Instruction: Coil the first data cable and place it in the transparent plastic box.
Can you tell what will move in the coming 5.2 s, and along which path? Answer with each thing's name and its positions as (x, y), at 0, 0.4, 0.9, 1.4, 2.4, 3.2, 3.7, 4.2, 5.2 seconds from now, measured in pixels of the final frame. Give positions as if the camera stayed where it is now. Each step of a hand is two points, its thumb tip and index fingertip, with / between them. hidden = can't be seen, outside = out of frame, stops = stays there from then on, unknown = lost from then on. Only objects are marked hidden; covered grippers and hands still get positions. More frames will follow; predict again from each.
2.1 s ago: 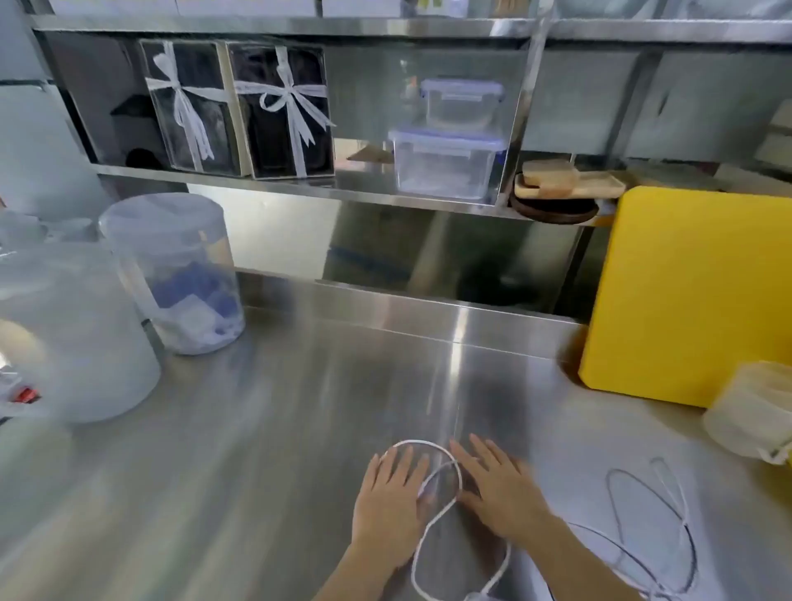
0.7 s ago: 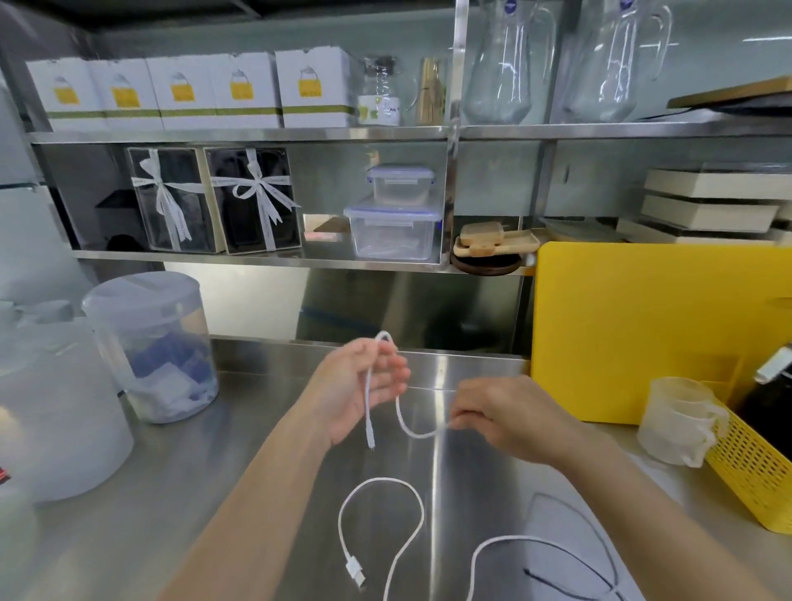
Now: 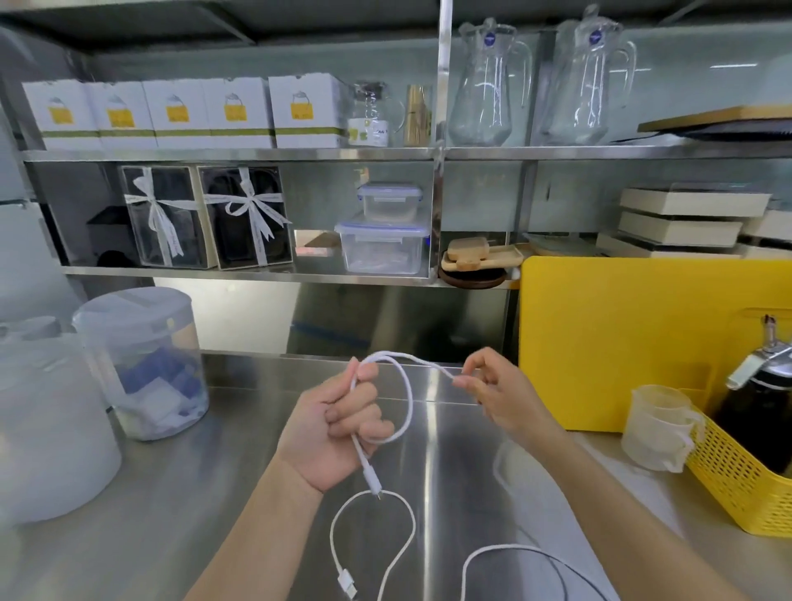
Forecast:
white data cable: (398, 366) (377, 425) (404, 452) (390, 386) (439, 460) (449, 483) (438, 456) (463, 474) (444, 457)
left hand: (369, 359)/(390, 373) (356, 352)/(375, 374) (412, 438)/(422, 457) (368, 342)/(376, 368) (420, 395)/(396, 446) (461, 415)/(453, 451) (421, 402)/(419, 426) (440, 418)/(450, 454) (426, 399)/(424, 435)
right hand: (450, 375)/(459, 377) (422, 455)/(413, 452) (412, 452)/(416, 437) (528, 378)/(510, 359) (461, 435)/(442, 433) (457, 431)/(459, 462) (502, 461)/(506, 478) (481, 450)/(489, 459) (508, 488)/(503, 506)

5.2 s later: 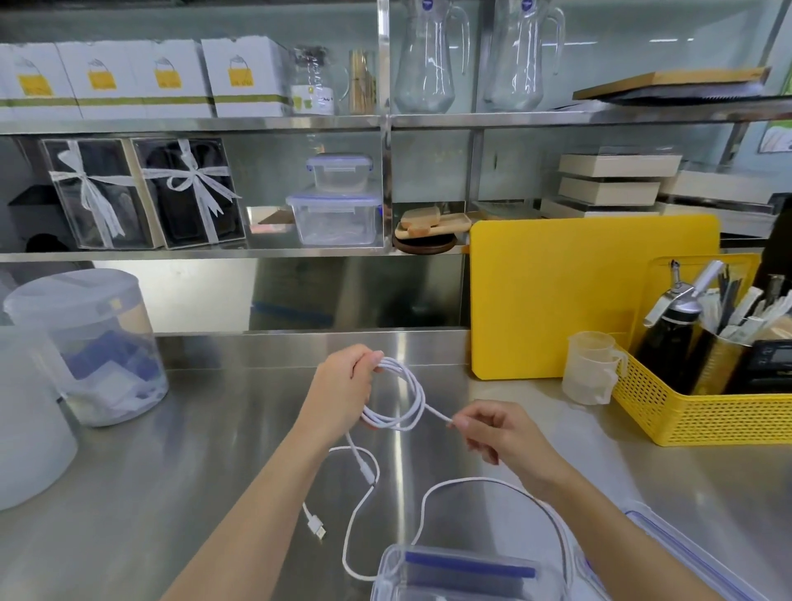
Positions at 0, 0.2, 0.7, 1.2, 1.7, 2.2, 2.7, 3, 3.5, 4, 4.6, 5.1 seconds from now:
white data cable: (396, 399) (421, 415) (428, 408) (411, 420) (398, 434) (391, 455) (407, 454) (430, 454) (415, 461) (422, 491) (434, 479) (437, 503)
left hand: (375, 347)/(375, 379) (406, 358)/(405, 389) (383, 417)/(390, 437) (415, 411)/(403, 414) (391, 433)/(389, 404) (358, 431)/(366, 412) (383, 441)/(371, 422) (406, 441)/(392, 413) (403, 450)/(429, 446) (415, 450)/(426, 460) (409, 447)/(427, 410) (423, 481)/(420, 487)
right hand: (450, 416)/(447, 432) (438, 393)/(424, 409) (454, 388)/(449, 412) (430, 404)/(423, 426) (416, 434)/(411, 440) (419, 453)/(426, 462) (439, 445)/(427, 443) (452, 421)/(454, 406) (424, 450)/(437, 472) (434, 460)/(437, 464) (438, 446)/(438, 400) (437, 483)/(424, 461)

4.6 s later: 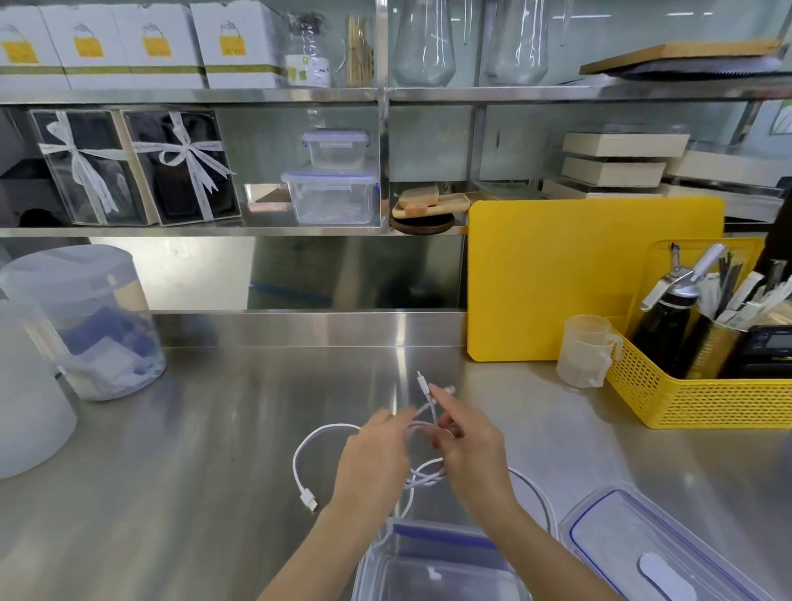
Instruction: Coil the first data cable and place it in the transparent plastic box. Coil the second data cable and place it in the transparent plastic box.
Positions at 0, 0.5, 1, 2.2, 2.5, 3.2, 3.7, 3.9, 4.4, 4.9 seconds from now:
white data cable: (422, 456) (425, 481) (426, 529) outside (420, 569) stops
white USB data cable: (316, 436) (316, 436) (316, 436) (316, 436) (316, 436) (385, 465) (387, 374) (405, 348) (394, 328) (391, 334)
left hand: (397, 425)/(416, 389) (411, 458)/(408, 463) (424, 493)/(416, 493) (403, 569)/(414, 551) (408, 505)/(408, 495) (413, 501)/(401, 502) (408, 392)/(408, 411) (390, 405)/(380, 419) (368, 384)/(367, 403) (366, 359)/(366, 371)
right hand: (426, 424)/(427, 379) (425, 460)/(413, 438) (443, 487)/(438, 492) (433, 568)/(429, 553) (431, 546)/(428, 528) (412, 478)/(406, 486) (415, 400)/(404, 401) (471, 347)/(459, 333) (424, 382)/(456, 312) (376, 393)/(392, 350)

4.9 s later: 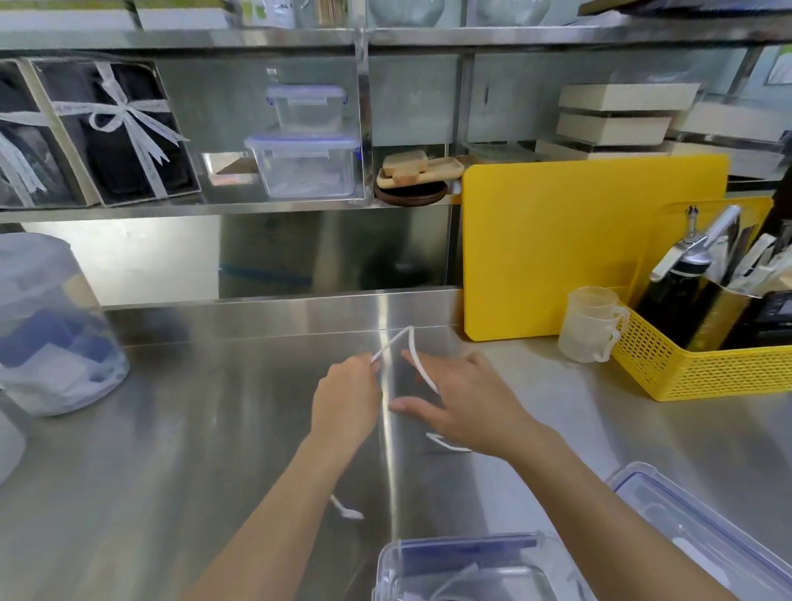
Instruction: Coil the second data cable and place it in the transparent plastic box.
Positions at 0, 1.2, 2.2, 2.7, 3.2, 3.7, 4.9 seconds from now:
white USB data cable: (408, 341) (451, 334) (422, 419) (358, 326) (340, 365) (399, 370) (401, 401)
left hand: (366, 357)/(365, 369) (370, 397)/(385, 411) (403, 378)/(425, 427) (298, 298)/(327, 318) (320, 294)/(342, 326) (378, 324)/(391, 359) (390, 346)/(389, 386)
right hand: (386, 403)/(398, 348) (547, 300)/(560, 292) (417, 355)/(432, 358) (463, 337)/(468, 323) (392, 387)/(371, 389) (407, 312)/(416, 314) (388, 354)/(386, 342)

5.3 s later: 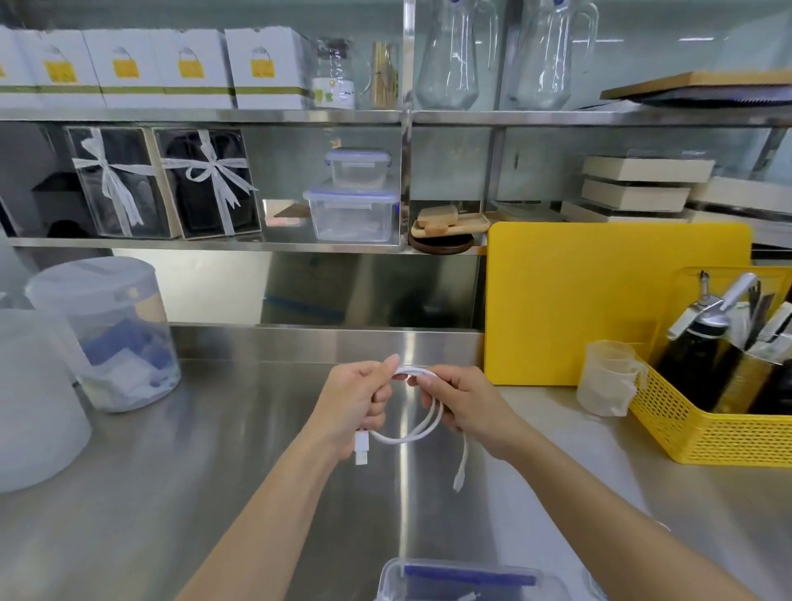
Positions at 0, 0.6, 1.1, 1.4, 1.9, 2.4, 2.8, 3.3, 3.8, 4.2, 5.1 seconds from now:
white USB data cable: (411, 415) (398, 427) (413, 420) (424, 421) (438, 431) (397, 409) (424, 407) (433, 402) (437, 417) (422, 426) (405, 429)
left hand: (398, 356)/(398, 388) (398, 366)/(394, 398) (399, 373)/(401, 399) (410, 376)/(412, 404) (424, 379)/(428, 403) (385, 357)/(384, 378) (405, 355)/(414, 375) (412, 370)/(435, 387) (436, 413)/(426, 413) (405, 391)/(392, 388) (383, 417)/(371, 394)
right hand: (415, 372)/(418, 404) (407, 390)/(401, 396) (435, 367)/(435, 376) (452, 365)/(446, 373) (431, 427)/(429, 396) (451, 396)/(455, 418) (434, 365)/(412, 371) (453, 375)/(431, 370) (456, 387)/(436, 378) (430, 394)/(414, 385) (424, 438)/(414, 431)

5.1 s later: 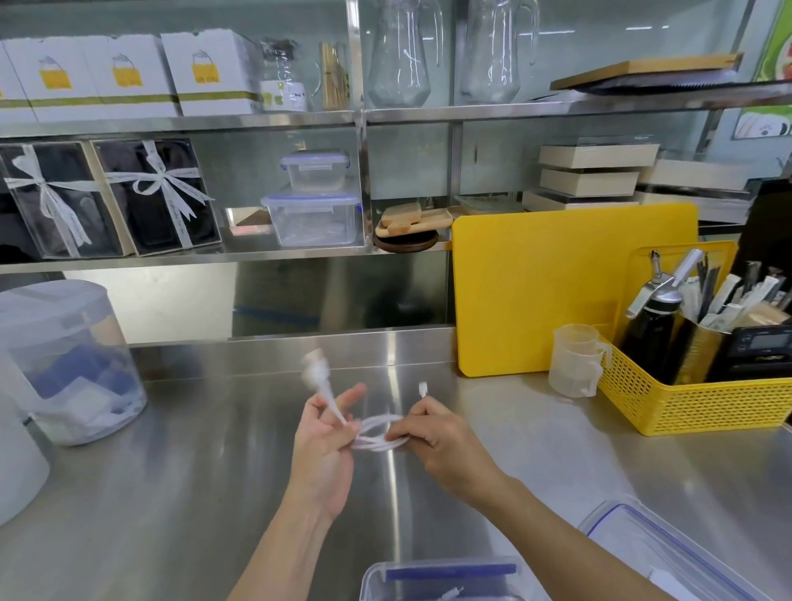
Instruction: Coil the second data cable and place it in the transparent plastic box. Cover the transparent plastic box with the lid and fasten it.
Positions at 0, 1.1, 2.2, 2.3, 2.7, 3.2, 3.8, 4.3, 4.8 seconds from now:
white USB data cable: (375, 432) (407, 436) (422, 495) (428, 508) (475, 598) outside outside outside outside
left hand: (353, 423)/(337, 401) (384, 426)/(399, 440) (403, 478)/(399, 486) (408, 487)/(405, 493) (453, 559)/(433, 547) outside (506, 591)/(491, 574) (650, 585)/(615, 514) (634, 554)/(562, 512)
right hand: (395, 440)/(384, 434) (419, 435)/(416, 420) (433, 482)/(444, 471) (438, 493)/(451, 483) (487, 561)/(498, 551) outside/(519, 588) outside outside/(689, 580) outside

